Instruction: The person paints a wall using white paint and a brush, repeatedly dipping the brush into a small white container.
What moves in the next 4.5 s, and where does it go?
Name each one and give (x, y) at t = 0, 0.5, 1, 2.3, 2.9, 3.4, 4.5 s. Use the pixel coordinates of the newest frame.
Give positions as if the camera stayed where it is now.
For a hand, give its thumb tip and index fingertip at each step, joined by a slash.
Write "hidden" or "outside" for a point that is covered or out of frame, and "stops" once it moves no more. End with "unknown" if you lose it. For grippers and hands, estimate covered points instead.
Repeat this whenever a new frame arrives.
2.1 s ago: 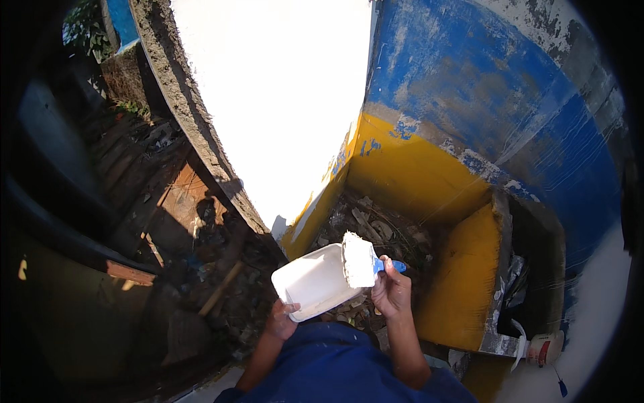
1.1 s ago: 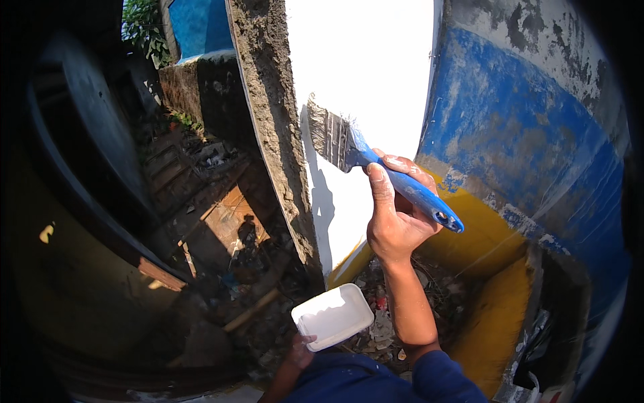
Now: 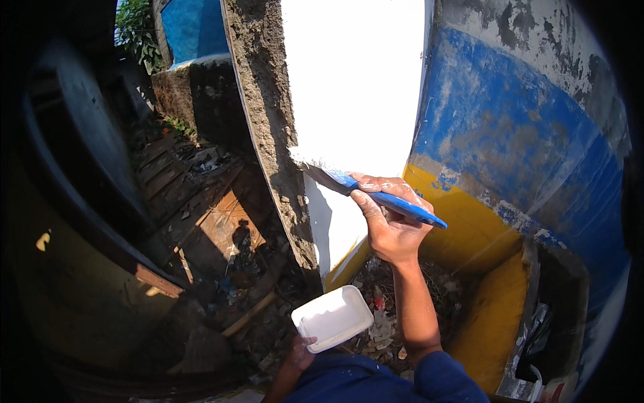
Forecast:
paintbrush with blue handle: (350, 182) (362, 175) (378, 217) (365, 251) (367, 242) (372, 203) (399, 321)
small white rectangular paint container: (332, 318) (335, 318) (332, 322) (315, 324) (317, 324) (325, 321) (371, 325)
left hand: (315, 339)/(318, 319) (314, 341)/(319, 321) (312, 344)/(317, 325) (298, 344)/(301, 326) (299, 344)/(302, 326) (305, 341)/(307, 323) (353, 342)/(354, 323)
right hand: (361, 191)/(370, 181) (364, 189)/(373, 181) (384, 220)/(390, 215) (371, 242)/(371, 240) (376, 235)/(376, 235) (383, 207)/(382, 206) (400, 323)/(403, 322)

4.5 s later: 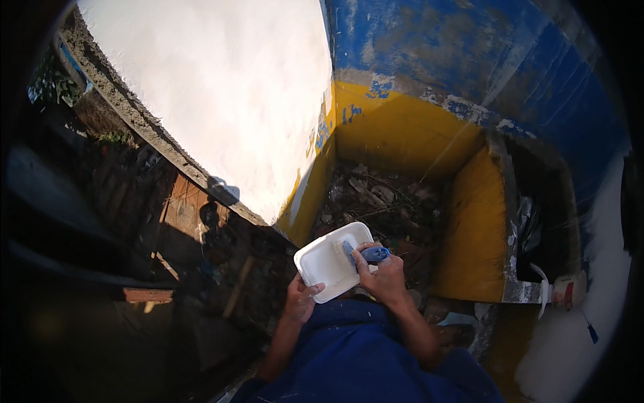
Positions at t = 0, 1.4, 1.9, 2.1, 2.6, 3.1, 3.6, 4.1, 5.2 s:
paintbrush with blue handle: (356, 253) (374, 252) (378, 244) (375, 245) (351, 214) (297, 120) (291, 108) (300, 145) (301, 176)
small white rectangular paint container: (334, 262) (331, 260) (334, 258) (330, 258) (307, 261) (267, 267) (276, 265) (273, 262) (277, 259)
left hand: (321, 287)/(316, 265) (317, 283)/(316, 265) (314, 279)/(317, 264) (311, 279)/(314, 265) (286, 285)/(289, 268) (252, 294)/(251, 277) (257, 289)/(258, 275) (255, 288)/(258, 276) (264, 287)/(263, 273)
right hand: (357, 255)/(361, 253) (392, 243)/(390, 243) (395, 238)/(388, 244) (393, 239)/(387, 240) (366, 215)/(364, 211) (310, 128)/(307, 128) (303, 109)/(302, 108) (305, 142)/(304, 142) (307, 168)/(306, 167)

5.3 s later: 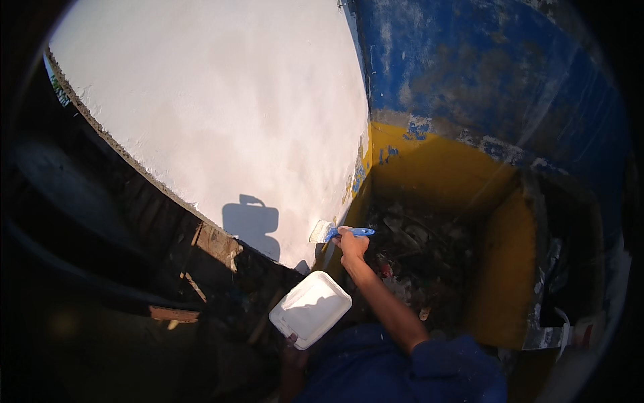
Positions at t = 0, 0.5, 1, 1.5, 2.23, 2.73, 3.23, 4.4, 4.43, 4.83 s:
paintbrush with blue handle: (335, 233) (341, 231) (389, 252) (361, 280) (367, 284) (399, 276) (365, 197) (291, 21) outside (334, 202)
small white rectangular paint container: (310, 309) (310, 310) (325, 298) (346, 288) (353, 289) (353, 287) (337, 297) (315, 302) stops
left hand: (295, 334)/(294, 320) (295, 337)/(296, 323) (308, 322)/(308, 304) (331, 313)/(332, 294) (340, 314)/(339, 295) (338, 312)/(339, 293) (324, 323)/(323, 305) (306, 329)/(301, 313) (307, 329)/(301, 314) unknown
right hand: (339, 223)/(339, 222) (345, 229)/(346, 227) (405, 246)/(400, 247) (362, 282)/(363, 279) (371, 283)/(374, 283) (412, 263)/(406, 268) (382, 197)/(379, 193) (305, 24)/(310, 27) outside (337, 188)/(339, 188)

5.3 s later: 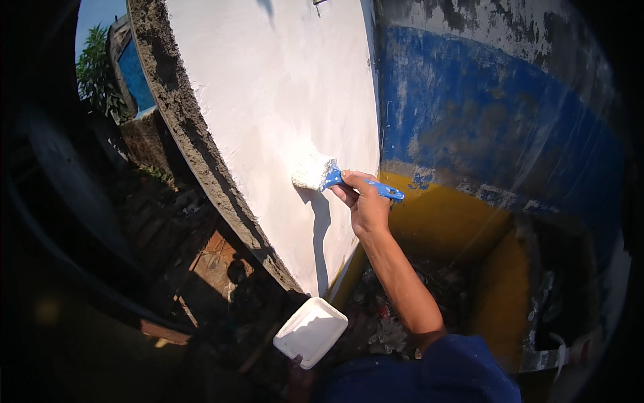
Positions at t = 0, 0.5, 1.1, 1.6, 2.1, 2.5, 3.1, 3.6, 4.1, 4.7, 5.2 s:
paintbrush with blue handle: (335, 176) (324, 72) (342, 184) (341, 254) (345, 268) (341, 199) (385, 292) (370, 310) (390, 310) (389, 312) (386, 305)
small white rectangular paint container: (311, 332) (312, 334) (304, 344) (303, 348) (306, 346) (310, 348) (320, 338) (346, 324) (349, 324) (351, 323) (343, 327)
left hand: (302, 356)/(297, 340) (302, 358)/(297, 343) (289, 367)/(295, 357) (288, 371)/(294, 361) (299, 372)/(294, 357) (298, 375)/(295, 363) (305, 362)/(302, 346) (331, 347)/(333, 328) (336, 347)/(336, 330) (337, 345)/(337, 329) (329, 349)/(330, 332)
right hand: (349, 178)/(349, 176) (343, 81)/(341, 80) (350, 190)/(351, 188) (347, 248)/(348, 247) (350, 260)/(349, 259) (351, 207)/(349, 205) (395, 292)/(392, 289) (371, 312)/(374, 310) (399, 304)/(397, 305) stops

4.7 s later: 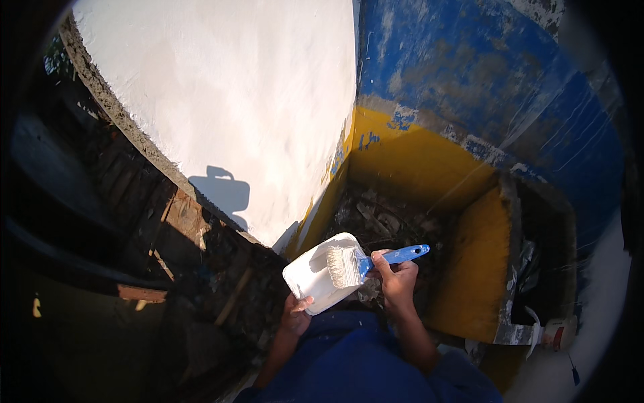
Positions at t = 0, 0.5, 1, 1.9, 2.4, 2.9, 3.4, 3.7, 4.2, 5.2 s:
paintbrush with blue handle: (366, 264) (363, 256) (328, 276) (323, 205) (304, 161) (299, 131) (299, 177) (297, 196) (325, 143) (305, 226)
small white rectangular paint container: (324, 274) (316, 278) (303, 280) (275, 293) (276, 298) (278, 296) (269, 300) (268, 305) (257, 321) (255, 332)
left hand: (310, 300)/(309, 280) (301, 303)/(302, 283) (292, 308)/(290, 289) (265, 323)/(262, 307) (266, 326)/(266, 310) (266, 324)/(263, 307) (259, 327)/(257, 309) (258, 333)/(255, 314) (245, 351)/(247, 336) (242, 359)/(244, 346)
right hand: (377, 256)/(375, 256) (377, 251)/(373, 252) (336, 279)/(339, 276) (323, 198)/(323, 198) (318, 162)/(318, 160) (312, 136)/(312, 134) (309, 177)/(309, 176) (309, 194)/(309, 193) (330, 148)/(329, 144) (313, 224)/(314, 223)

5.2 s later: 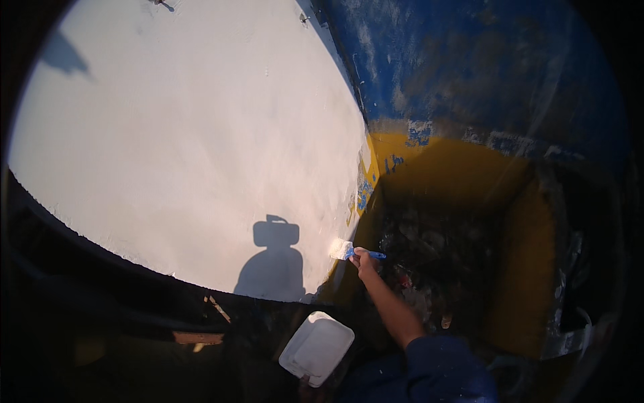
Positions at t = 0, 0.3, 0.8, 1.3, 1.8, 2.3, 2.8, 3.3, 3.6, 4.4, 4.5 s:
paintbrush with blue handle: (351, 252) (331, 243) (348, 272) (351, 270) (420, 245) (392, 271) (412, 261) (394, 194) (366, 122) (340, 79) (350, 121)
small white rectangular paint container: (317, 349) (317, 351) (314, 343) (321, 329) (353, 294) (378, 280) (370, 281) (350, 298) (342, 307) (352, 311) (351, 309)
left hand: (306, 373)/(308, 363) (306, 376)/(310, 363) (300, 368)/(303, 354) (307, 354)/(311, 341) (341, 318)/(338, 303) (368, 301)/(366, 285) (360, 302)/(358, 288) (344, 320)/(338, 307) (342, 331)/(337, 320) (348, 334)/(347, 327) (348, 332)/(348, 325)
right hand: (358, 249)/(358, 248) (337, 245)/(338, 243) (345, 267)/(348, 266) (354, 268)/(355, 265) (430, 243)/(427, 243) (395, 272)/(396, 269) (422, 251)/(415, 254) (406, 189)/(402, 191) (379, 119)/(376, 122) (353, 80)/(350, 82) (360, 119)/(358, 121)

